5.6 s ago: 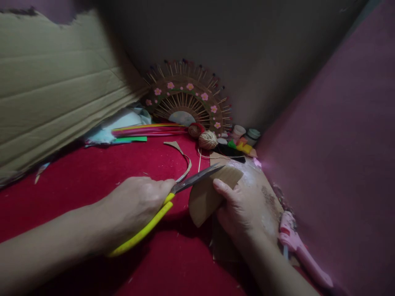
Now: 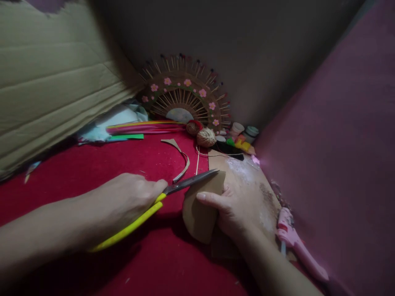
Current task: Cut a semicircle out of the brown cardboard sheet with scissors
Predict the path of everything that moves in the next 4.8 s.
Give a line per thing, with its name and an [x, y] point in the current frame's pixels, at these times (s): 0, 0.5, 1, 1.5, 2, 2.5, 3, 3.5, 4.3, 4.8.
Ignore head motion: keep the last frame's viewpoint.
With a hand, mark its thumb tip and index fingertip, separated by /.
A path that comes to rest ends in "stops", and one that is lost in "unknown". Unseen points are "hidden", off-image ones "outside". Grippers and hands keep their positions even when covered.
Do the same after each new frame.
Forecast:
yellow and red handled scissors: hidden [163, 174] [167, 171] [166, 168] [164, 171] [170, 182] [175, 188] [173, 188] [167, 182] [162, 169]
brown cardboard semicircle: [202, 206] [210, 183] [213, 179] [217, 180] [230, 175] [235, 171] [237, 172] [235, 173] [232, 173] [227, 174]
right hand: [199, 196]/[198, 185] [224, 167]/[218, 166] [210, 179]/[210, 166] [199, 192]/[191, 189] [215, 177]/[209, 174] [222, 171]/[219, 170] [220, 172]/[218, 170] [217, 173]/[214, 170] [217, 174]/[213, 172] [214, 175]/[205, 181]

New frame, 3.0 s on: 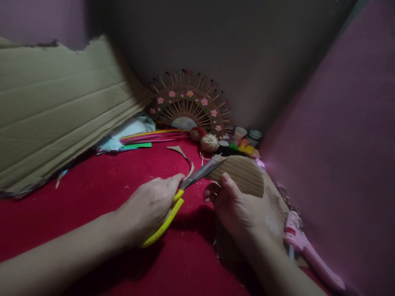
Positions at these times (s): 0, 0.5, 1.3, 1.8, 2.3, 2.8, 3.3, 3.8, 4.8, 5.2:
yellow and red handled scissors: [181, 191] [179, 191] [173, 186] [169, 173] [173, 181] [157, 167] [166, 168] [167, 170] [179, 186] [178, 185]
brown cardboard semicircle: [238, 174] [235, 175] [233, 175] [228, 176] [216, 216] [207, 185] [186, 244] [211, 177] [243, 164] [238, 160]
left hand: [176, 195]/[184, 185] [176, 194]/[177, 195] [170, 193]/[172, 188] [187, 182]/[184, 185] [192, 197]/[193, 196] [186, 178]/[177, 167] [183, 188]/[182, 177] [189, 186]/[185, 173] [176, 192]/[184, 175] [176, 194]/[182, 172]
right hand: [221, 175]/[220, 173] [218, 176]/[216, 173] [219, 176]/[215, 174] [215, 178]/[208, 183] [212, 198]/[193, 201] [204, 206]/[201, 186] [199, 224]/[184, 215] [214, 186]/[223, 184] [232, 161]/[232, 155] [230, 154]/[229, 150]

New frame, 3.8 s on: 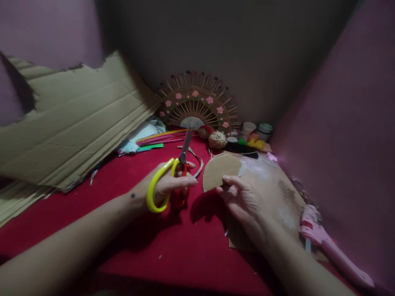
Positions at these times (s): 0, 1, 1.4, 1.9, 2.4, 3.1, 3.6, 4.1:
yellow and red handled scissors: [178, 165] [190, 181] [189, 180] [189, 181] [187, 180] stops
brown cardboard semicircle: [220, 171] [250, 156] [244, 152] [238, 156] [237, 157] [235, 157] [237, 158] [233, 160]
left hand: [199, 179]/[194, 168] [187, 186]/[194, 170] [187, 188]/[192, 168] [186, 186]/[190, 169] [180, 182]/[185, 175] [175, 185]/[178, 184] [182, 184]/[186, 175] [181, 185]/[185, 181]
right hand: [223, 179]/[231, 177] [238, 154]/[239, 148] [235, 147]/[235, 144] [233, 152]/[233, 154] [230, 154]/[230, 158] [230, 155]/[227, 156] [228, 157]/[227, 156] [223, 161]/[223, 158]

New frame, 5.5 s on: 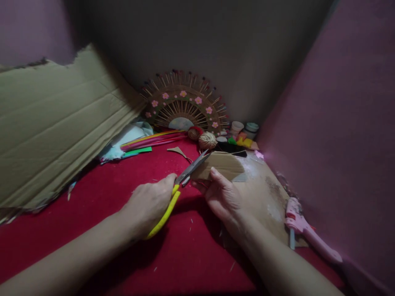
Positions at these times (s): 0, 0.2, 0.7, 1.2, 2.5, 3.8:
yellow and red handled scissors: [177, 187] [176, 186] [177, 187] [176, 184] [178, 185] [172, 177]
brown cardboard semicircle: [219, 166] [220, 167] [219, 167] [218, 170] [214, 176] [198, 194]
left hand: [172, 191]/[173, 184] [172, 192]/[172, 185] [166, 195]/[169, 194] [174, 190]/[178, 182] [182, 189]/[182, 178] [188, 189]/[188, 174]
right hand: [211, 168]/[209, 162] [211, 168]/[209, 162] [213, 168]/[213, 164] [216, 169]/[218, 162] [217, 167]/[217, 165] [196, 189]/[195, 176]

